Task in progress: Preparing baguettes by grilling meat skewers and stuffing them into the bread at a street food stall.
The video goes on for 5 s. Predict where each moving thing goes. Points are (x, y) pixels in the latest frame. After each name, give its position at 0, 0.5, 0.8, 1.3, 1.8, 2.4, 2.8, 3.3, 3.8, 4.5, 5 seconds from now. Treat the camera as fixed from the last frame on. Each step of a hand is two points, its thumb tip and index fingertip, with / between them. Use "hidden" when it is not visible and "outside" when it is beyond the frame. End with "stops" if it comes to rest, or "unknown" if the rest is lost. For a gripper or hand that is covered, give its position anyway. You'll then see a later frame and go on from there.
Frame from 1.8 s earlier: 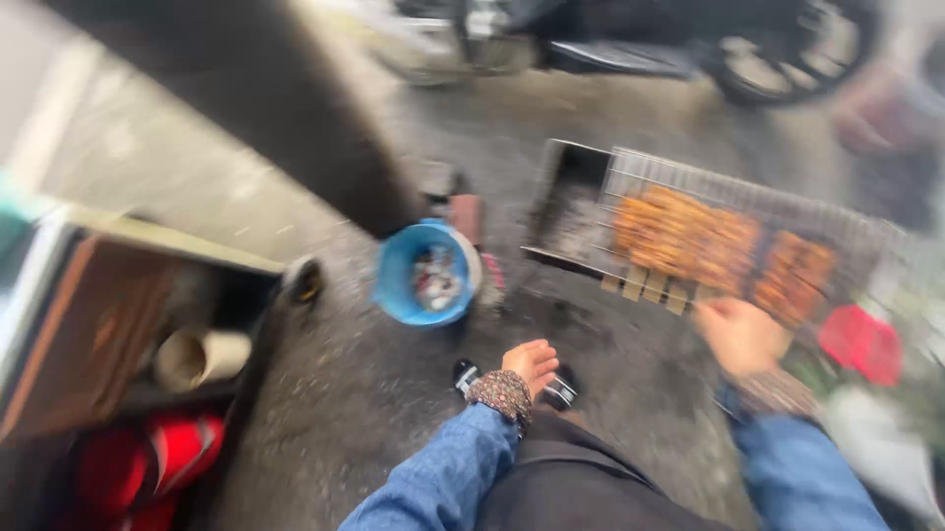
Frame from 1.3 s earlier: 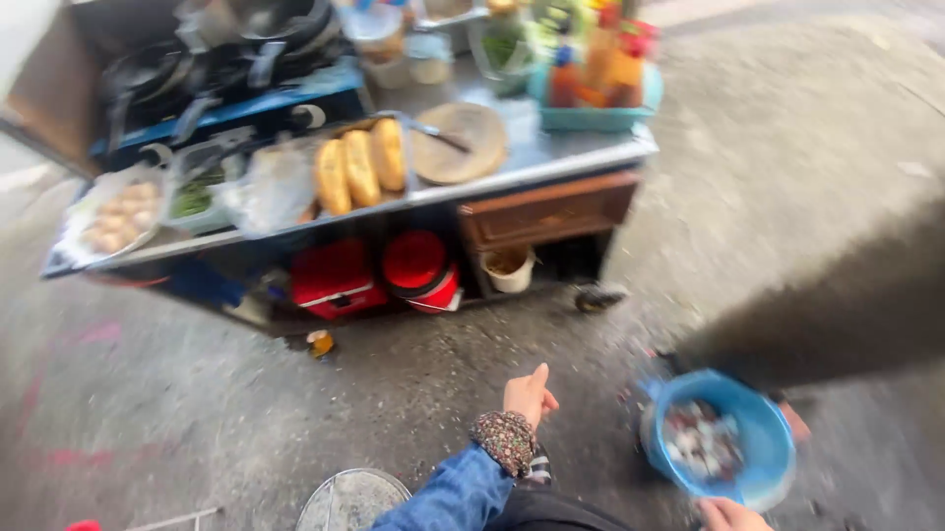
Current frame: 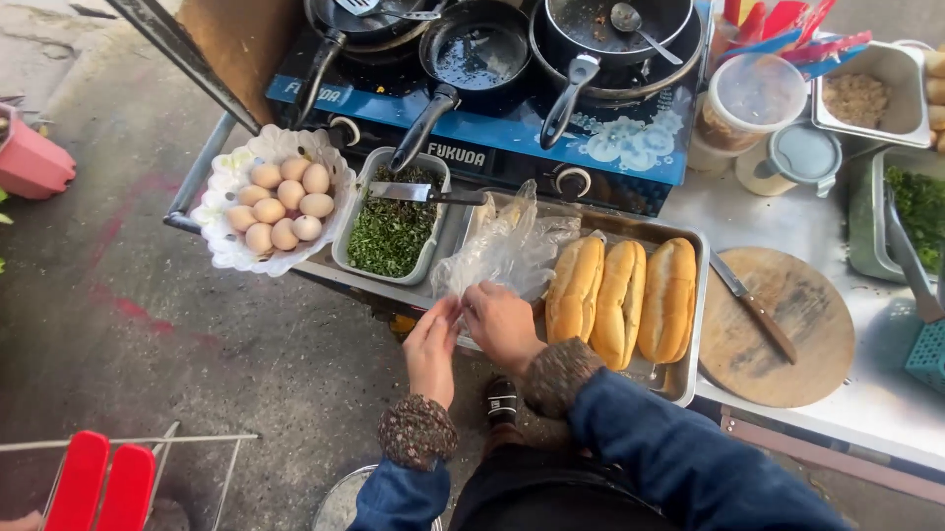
split baguette: (574, 292) (574, 292) (574, 292) (574, 292) (574, 292) (567, 289) (626, 342) outside outside outside outside
left hand: (444, 316)/(450, 297) (434, 257)/(428, 244) (442, 275)/(430, 268) (501, 289)/(498, 292) (617, 484)/(614, 483) (589, 271)/(551, 240) (646, 329)/(642, 295) outside outside outside outside
right hand: (464, 311)/(470, 311) (461, 348)/(471, 349) (490, 293)/(498, 294) (515, 317)/(502, 300) (675, 291)/(619, 241) (561, 306)/(579, 289) (647, 387)/(663, 344) outside outside outside outside

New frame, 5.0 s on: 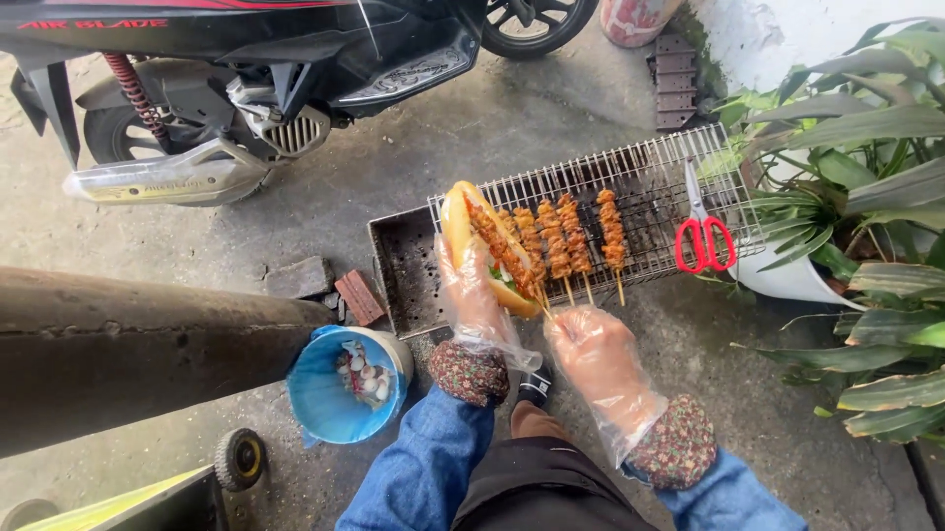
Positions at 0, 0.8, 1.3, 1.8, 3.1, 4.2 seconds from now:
split baguette: (490, 251) (398, 209) (518, 250) (521, 246) (483, 218) (372, 332)
bamboo meat skewer: (499, 248) (612, 286) (649, 231) stops
bamboo meat skewer: (611, 230) (611, 230) (611, 230) (531, 248) (513, 307) (630, 229)
left hand: (483, 225)/(446, 223) (420, 245)/(420, 209) (499, 247)/(515, 241) (518, 236)/(479, 217) (500, 233)/(482, 205) (326, 351)/(370, 303)
right hand: (551, 325)/(553, 330) (604, 353)/(598, 359) (619, 294)/(625, 308) (564, 330)/(560, 333) (550, 355)/(550, 369) (575, 317)/(574, 316)

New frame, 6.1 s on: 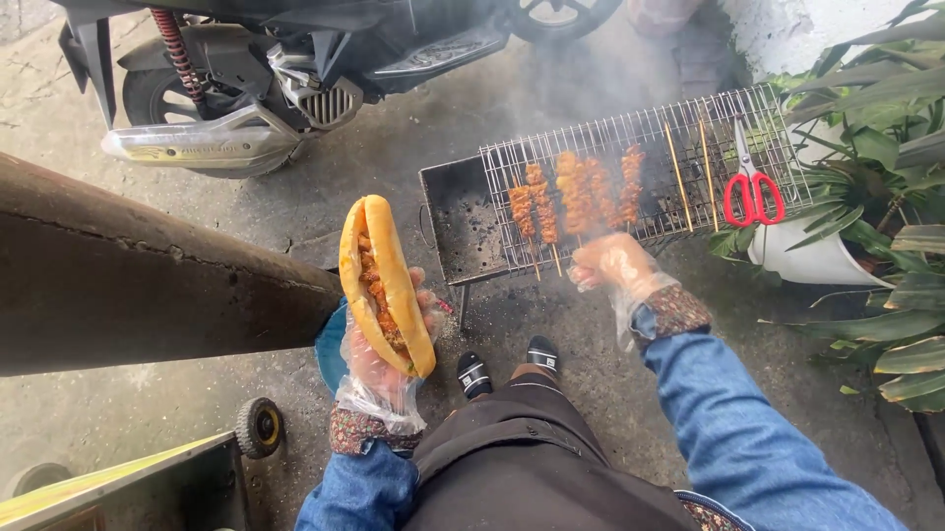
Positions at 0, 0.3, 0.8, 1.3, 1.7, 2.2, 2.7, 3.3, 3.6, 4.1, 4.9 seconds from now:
split baguette: (385, 286) (384, 288) (384, 285) (396, 279) (410, 275) (412, 283) (492, 301) (470, 355) (439, 364) (440, 368) (530, 314)
red-handled scissors: (749, 177) (749, 177) (749, 177) (749, 177) (749, 177) (743, 175) (753, 180) (576, 249) (576, 244) (584, 245) (708, 229)
bamboo meat skewer: (542, 204) (542, 204) (540, 204) (565, 185) (650, 188) stops
bamboo meat skewer: (521, 209) (521, 209) (521, 209) (521, 209) (521, 209) (521, 209) (521, 209) (521, 209) (521, 209) (546, 204) (652, 174)
left hand: (355, 293)/(382, 249) (354, 294)/(383, 251) (356, 288)/(385, 248) (370, 275)/(401, 238) (382, 277)/(413, 243) (381, 272)/(425, 242) (434, 293)/(502, 253) (436, 350)/(466, 308) (401, 363)/(437, 322) (407, 358)/(442, 322) (508, 295)/(519, 280)
right hand: (573, 264)/(577, 264) (551, 269)/(574, 284) (553, 273)/(556, 278) (577, 255)/(579, 252) (640, 247)/(642, 254) (756, 242)/(745, 226) (726, 203)/(745, 173) (571, 254)/(578, 250) (572, 255)/(572, 247) (546, 266)/(564, 251) (679, 220)/(684, 233)

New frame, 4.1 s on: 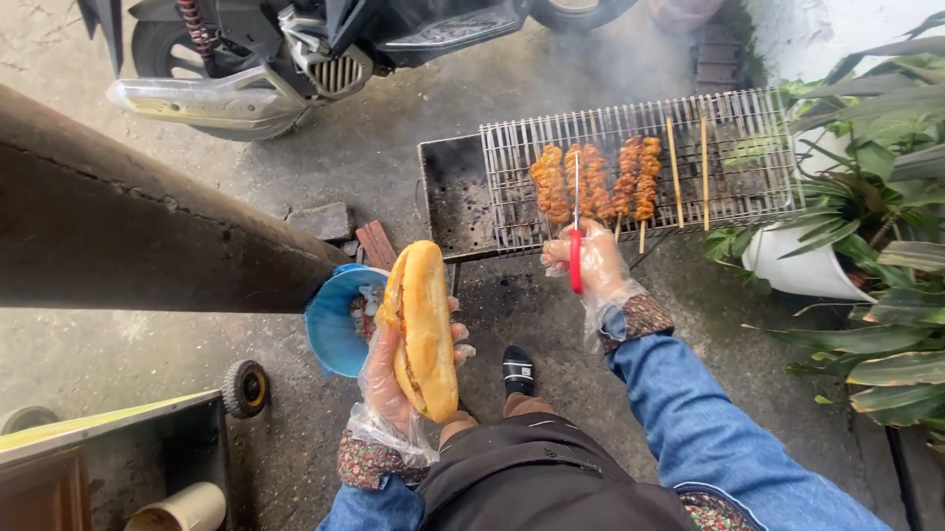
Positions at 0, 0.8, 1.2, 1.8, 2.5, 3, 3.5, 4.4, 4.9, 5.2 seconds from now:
split baguette: (421, 332) (513, 288) (501, 289) (479, 305) (469, 320) (468, 321) (467, 324) (467, 332) (378, 356) (243, 454)
red-handled scissors: (576, 229) (706, 219) (613, 223) (591, 228) (610, 223) (609, 225) (612, 226) (614, 225) (464, 348) (283, 473)
bamboo meat skewer: (543, 186) (649, 164) (649, 164) (649, 164) (649, 164) (649, 164) (649, 164) (649, 164) (649, 164) hidden
left hand: (390, 318)/(428, 289) (493, 266)/(507, 255) (483, 270)/(493, 259) (455, 292)/(463, 270) (447, 307)/(458, 284) (446, 311)/(459, 286) (447, 313)/(453, 285) (446, 321)/(447, 290) (353, 351)/(348, 325) (214, 453)/(194, 428)
right hand: (537, 247)/(557, 234) (672, 212)/(675, 225) (611, 233)/(612, 227) (596, 235)/(593, 226) (614, 231)/(613, 226) (589, 241)/(600, 234) (589, 244)/(598, 240) (585, 240)/(602, 228) (458, 351)/(460, 347) (320, 472)/(323, 432)

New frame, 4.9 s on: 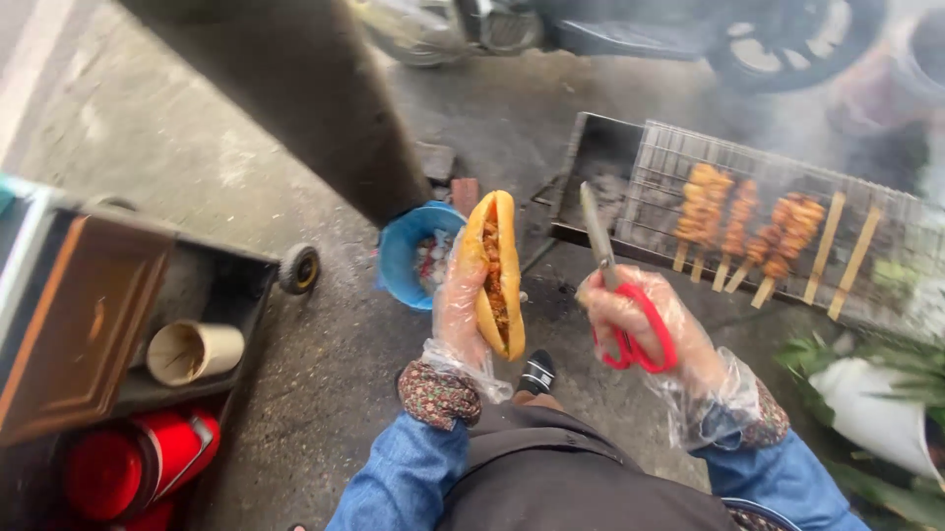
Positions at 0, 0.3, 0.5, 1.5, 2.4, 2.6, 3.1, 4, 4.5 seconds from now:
split baguette: (492, 274) (345, 299) (201, 327) (1, 316) outside outside outside outside outside
red-handled scissors: (617, 288) (454, 309) (323, 296) (66, 258) outside outside outside outside outside
left hand: (479, 256)/(475, 236) (326, 285)/(309, 260) (162, 304)/(159, 284) outside outside outside outside outside outside
right hand: (578, 299)/(576, 299) (407, 345)/(418, 314) (307, 323)/(302, 290) (33, 294)/(49, 250) outside outside outside outside outside

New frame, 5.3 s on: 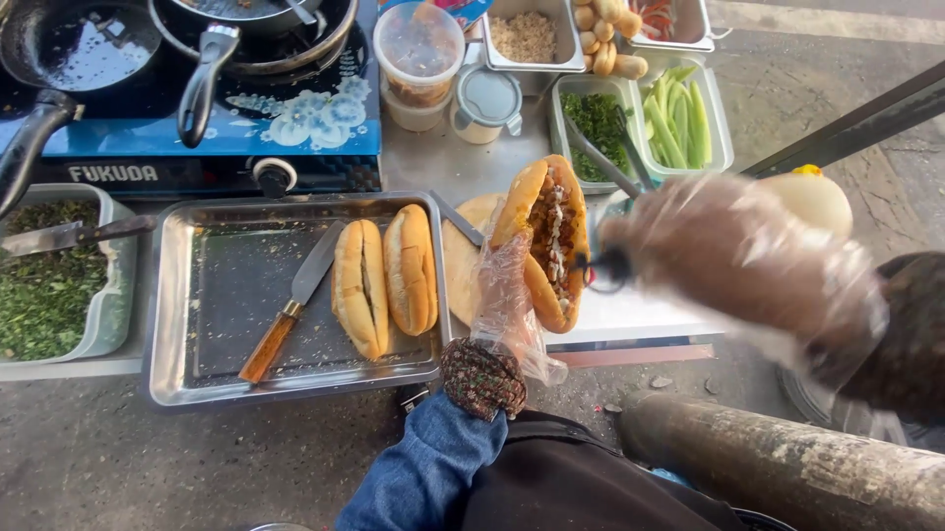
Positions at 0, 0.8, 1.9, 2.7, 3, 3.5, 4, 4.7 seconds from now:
split baguette: (543, 243) (489, 283) (235, 287) (237, 289) (237, 289) hidden hidden hidden
split baguette: (360, 289) (360, 289) (360, 289) (364, 278) (438, 329) outside outside outside
white sauce squeeze bottle with black cap: (738, 233) (699, 188) (699, 188) (699, 188) (699, 188) (699, 188) hidden hidden
left hand: (525, 232)/(521, 220) (415, 271)/(465, 245) (266, 302)/(204, 253) (353, 282)/(354, 302) (428, 331)/(401, 310) outside/(787, 495) outside outside
right hand: (646, 236)/(648, 231) (514, 298)/(531, 241) (281, 339)/(292, 303) (379, 311)/(389, 288) (463, 375)/(458, 332) outside/(858, 525) outside outside

